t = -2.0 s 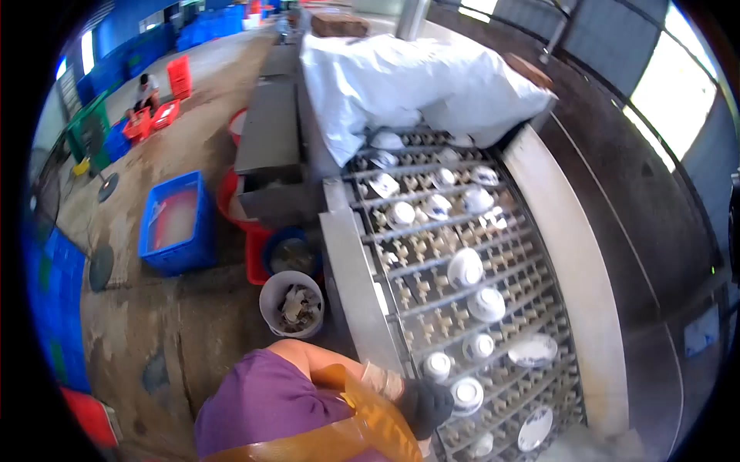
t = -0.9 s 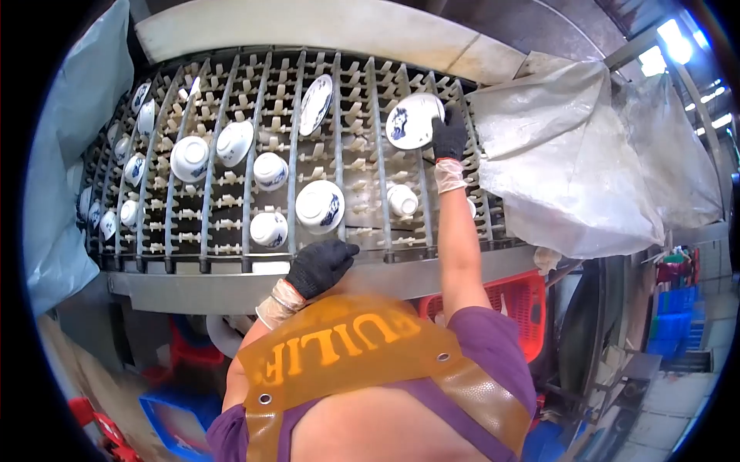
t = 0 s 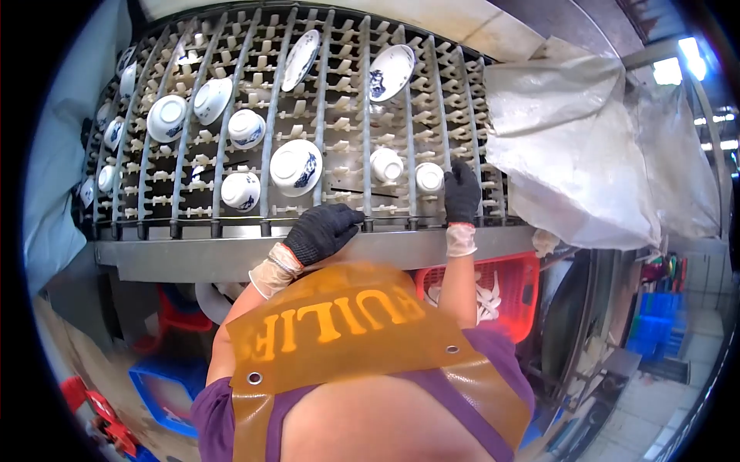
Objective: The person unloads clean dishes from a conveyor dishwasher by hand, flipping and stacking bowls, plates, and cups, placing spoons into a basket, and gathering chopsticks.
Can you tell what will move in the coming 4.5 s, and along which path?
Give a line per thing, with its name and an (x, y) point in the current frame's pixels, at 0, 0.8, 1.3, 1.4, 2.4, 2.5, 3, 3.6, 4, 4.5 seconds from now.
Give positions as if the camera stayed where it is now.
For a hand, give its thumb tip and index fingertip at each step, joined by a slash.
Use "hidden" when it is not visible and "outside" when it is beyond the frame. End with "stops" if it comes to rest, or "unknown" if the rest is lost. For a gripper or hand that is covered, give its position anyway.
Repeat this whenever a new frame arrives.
left hand: (356, 230)/(359, 219) (319, 255)/(348, 244) (348, 218)/(348, 232) (344, 230)/(343, 235) (379, 222)/(389, 241) (385, 219)/(393, 236) (395, 217)/(402, 234) (406, 238)/(401, 233) (414, 237)/(410, 234) (442, 222)/(445, 218)
right hand: (445, 175)/(454, 162) (313, 262)/(302, 247) (332, 272)/(323, 257) (338, 272)/(328, 257) (368, 268)/(362, 255) (373, 267)/(369, 255) (392, 267)/(389, 255) (409, 266)/(405, 256) (417, 261)/(413, 253) (444, 251)/(442, 241)

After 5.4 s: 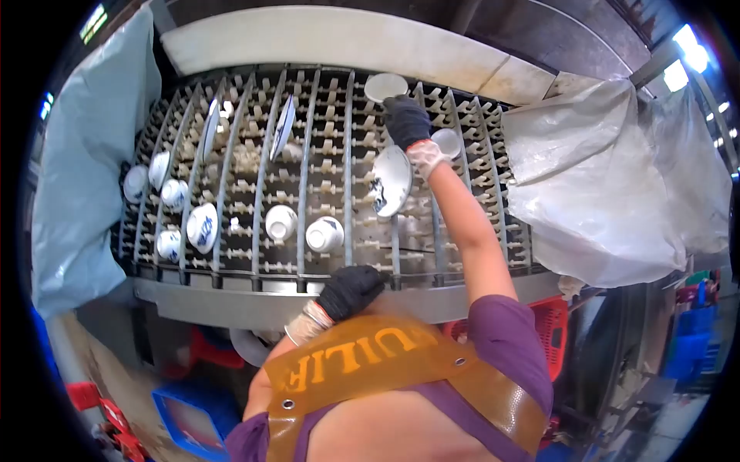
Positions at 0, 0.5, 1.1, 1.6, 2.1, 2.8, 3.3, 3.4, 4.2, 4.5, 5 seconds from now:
blue-patterned bowl: (385, 88) (424, 109) (446, 114) (435, 106) (408, 127) stops
small white cup: (445, 143) (445, 143) (418, 166) (408, 174) stops
small blue-patterned plate: hidden hidden (495, 140) (495, 140) (489, 136) (459, 129) stops
blue-patterned plate: hidden hidden hidden hidden hidden hidden (502, 181) (498, 184) (483, 183) stops
blue-patterned bowl: hidden hidden hidden hidden hidden hidden hidden hidden (536, 131) (528, 128) (509, 132)
left hand: (379, 287)/(382, 281) (397, 287)/(402, 280) (417, 282)/(417, 276) (428, 282)/(432, 273) (444, 279)/(444, 272) (455, 278)/(458, 270) (466, 279)/(468, 270) (470, 279)/(472, 270) (485, 278)/(486, 271) (491, 277)/(492, 269) (497, 273)/(497, 266)
right hand: (386, 113)/(387, 106) (434, 103)/(443, 106) (424, 174)/(423, 156) (442, 102)/(444, 89) (480, 130)/(488, 123) (467, 126)/(474, 114) (511, 198)/(521, 187) (512, 195)/(526, 185) (516, 176)/(523, 165) (512, 137)/(512, 130) (518, 125)/(516, 120)

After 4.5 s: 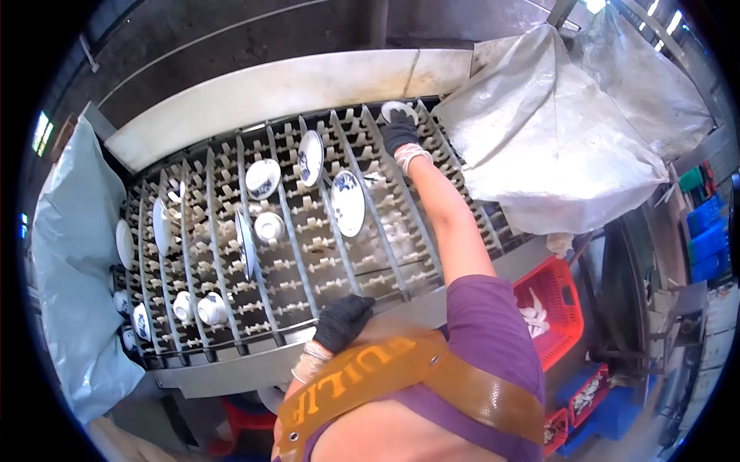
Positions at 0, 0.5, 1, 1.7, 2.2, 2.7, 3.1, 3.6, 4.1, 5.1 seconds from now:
blue-patterned bowl: (399, 113) (380, 128) (376, 158) stops
blue-patterned bowl: hidden (445, 251) (459, 238) (411, 224) (404, 226) stops
blue-patterned plate: hidden hidden hidden hidden (491, 155) (491, 155) (422, 147) (424, 162) stops
left hand: (369, 313)/(370, 303) (380, 305)/(380, 296) (396, 299)/(396, 291) (412, 296)/(414, 289) (413, 292)/(416, 283) (435, 291)/(435, 283) (440, 284)/(438, 278) (450, 280)/(449, 272) (461, 277)/(460, 269) (477, 268)/(475, 262)
right hand: (385, 132)/(385, 124) (386, 116)/(384, 111) (444, 251)/(452, 229) (414, 258)/(415, 243) (423, 271)/(420, 265) (436, 204)/(446, 187) (435, 142)/(439, 132) (453, 191)/(456, 176) (493, 217)/(495, 206) (478, 173)/(476, 160)

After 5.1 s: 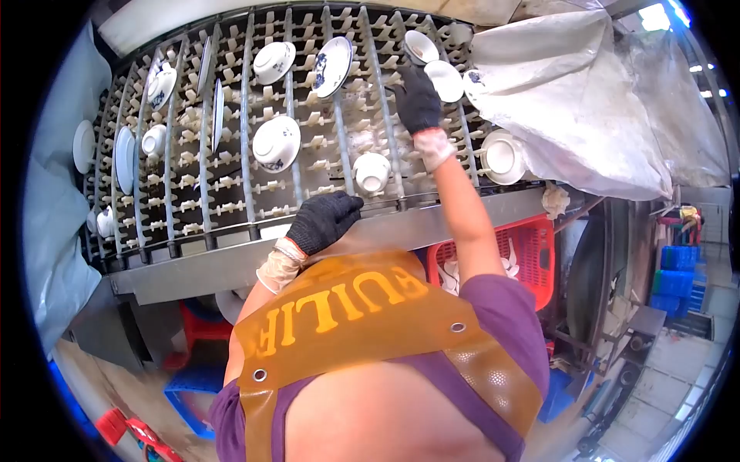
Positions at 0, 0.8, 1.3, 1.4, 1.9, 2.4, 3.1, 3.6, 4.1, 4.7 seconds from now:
blue-patterned bowl: (443, 81) (444, 80) (409, 82) stops
small blue-patterned plate: (476, 87) (476, 87) (476, 87) (484, 96) (462, 76) stops
blue-patterned plate: (503, 156) (503, 156) (503, 156) (503, 156) (503, 156) (504, 148) (469, 127) stops
small white cup: hidden hidden hidden hidden hidden hidden (511, 167) (493, 150) stops
blue-patterned plate: hidden hidden hidden hidden hidden hidden (484, 84) (472, 80) (491, 91) (501, 93)
left hand: (355, 215)/(357, 207) (375, 207)/(376, 197) (393, 206)/(393, 198) (395, 205)/(394, 197) (410, 204)/(411, 195) (421, 202)/(419, 192) (441, 200)/(439, 190) (454, 198)/(452, 191) (461, 195)/(459, 186) (461, 198)/(455, 194)
right hand: (402, 88)/(402, 71) (408, 88)/(419, 66) (445, 68)/(453, 63) (467, 75)/(478, 70) (475, 67)/(481, 58) (504, 145)/(508, 131) (511, 160)/(518, 149) (484, 92)/(494, 88) (496, 100)/(501, 92) (458, 181)/(455, 169)

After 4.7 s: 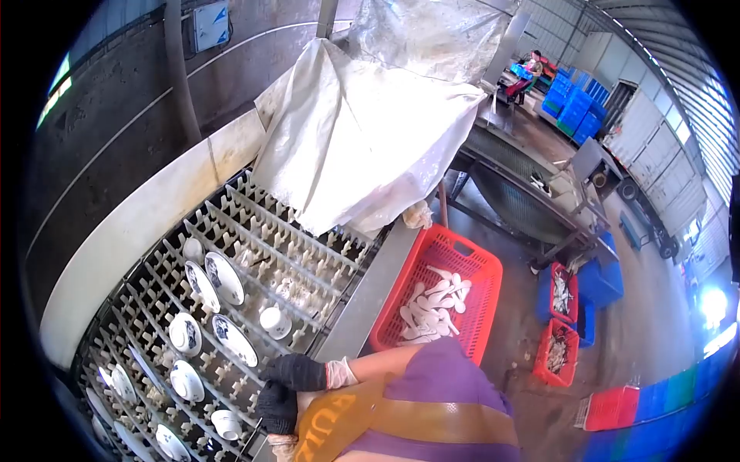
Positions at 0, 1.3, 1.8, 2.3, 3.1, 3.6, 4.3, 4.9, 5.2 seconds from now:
blue-patterned bowl: hidden hidden (338, 242) (338, 242) (338, 242) (295, 260) (279, 306) stops
blue-patterned bowl: hidden hidden hidden (340, 221) (340, 221) (340, 221) (340, 225) (279, 269) (279, 269)
large blue-patterned plate: hidden hidden hidden hidden hidden hidden (292, 208) (292, 210) (278, 219)
left hand: (290, 385)/(284, 386) (302, 362)/(295, 364) (315, 352)/(309, 355) (324, 341)/(319, 344) (305, 351)/(305, 349) (299, 335)/(294, 328) (293, 322)/(274, 311) (297, 343)/(280, 335) (301, 332)/(290, 327)
right hand: (275, 375)/(262, 372) (285, 352)/(271, 349) (277, 345)/(273, 341) (294, 337)/(291, 333) (306, 338)/(296, 333) (312, 289)/(301, 277) (336, 244)/(332, 229) (290, 199)/(294, 188) (287, 201)/(283, 194)

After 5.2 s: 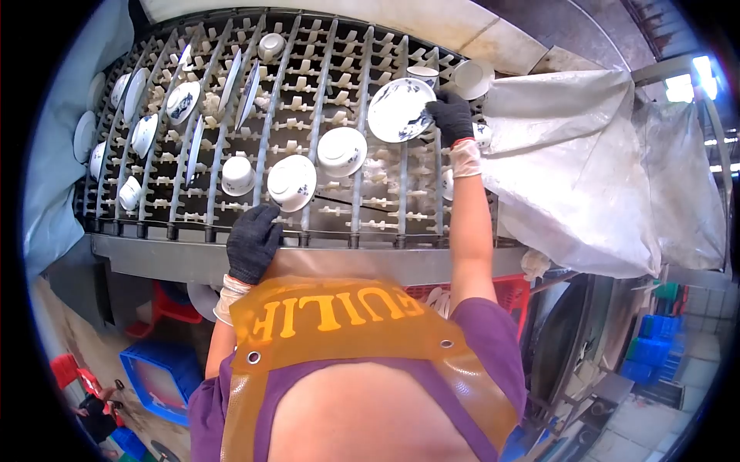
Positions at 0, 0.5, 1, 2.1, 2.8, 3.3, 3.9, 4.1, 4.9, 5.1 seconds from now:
large blue-patterned plate: (401, 110) (384, 115) stops
blue-patterned cup: (422, 76) (413, 76) (382, 75) stops
blue-patterned plate: (472, 79) (472, 79) (471, 79) (427, 71) stops
blue-patterned bowl: hidden hidden hidden (503, 91) (427, 122) stops
small white cup: hidden hidden hidden (472, 89) (473, 87) (437, 89) stops
small white bowl: hidden hidden hidden hidden hidden (513, 93) (479, 85) stops
small blue-patterned bowl: hidden hidden hidden hidden (512, 120) (512, 120) (514, 121) (514, 120) (533, 116) (525, 113)
left hand: (277, 227)/(274, 211) (255, 242)/(251, 231) (273, 249)/(270, 237) (308, 247)/(307, 238) (318, 253)/(316, 242) (334, 251)/(335, 239) (355, 250)/(356, 238) (360, 249)/(360, 238) (387, 248)/(389, 236) (432, 223)/(434, 209)
right hand: (427, 105)/(432, 96) (409, 68)/(414, 59) (472, 74)/(488, 69) (493, 99)/(493, 99) (471, 87)/(486, 74) (508, 91)/(515, 85) (495, 111)/(500, 103) (494, 115)/(503, 101) (505, 118)/(509, 111) (511, 105)/(505, 103)

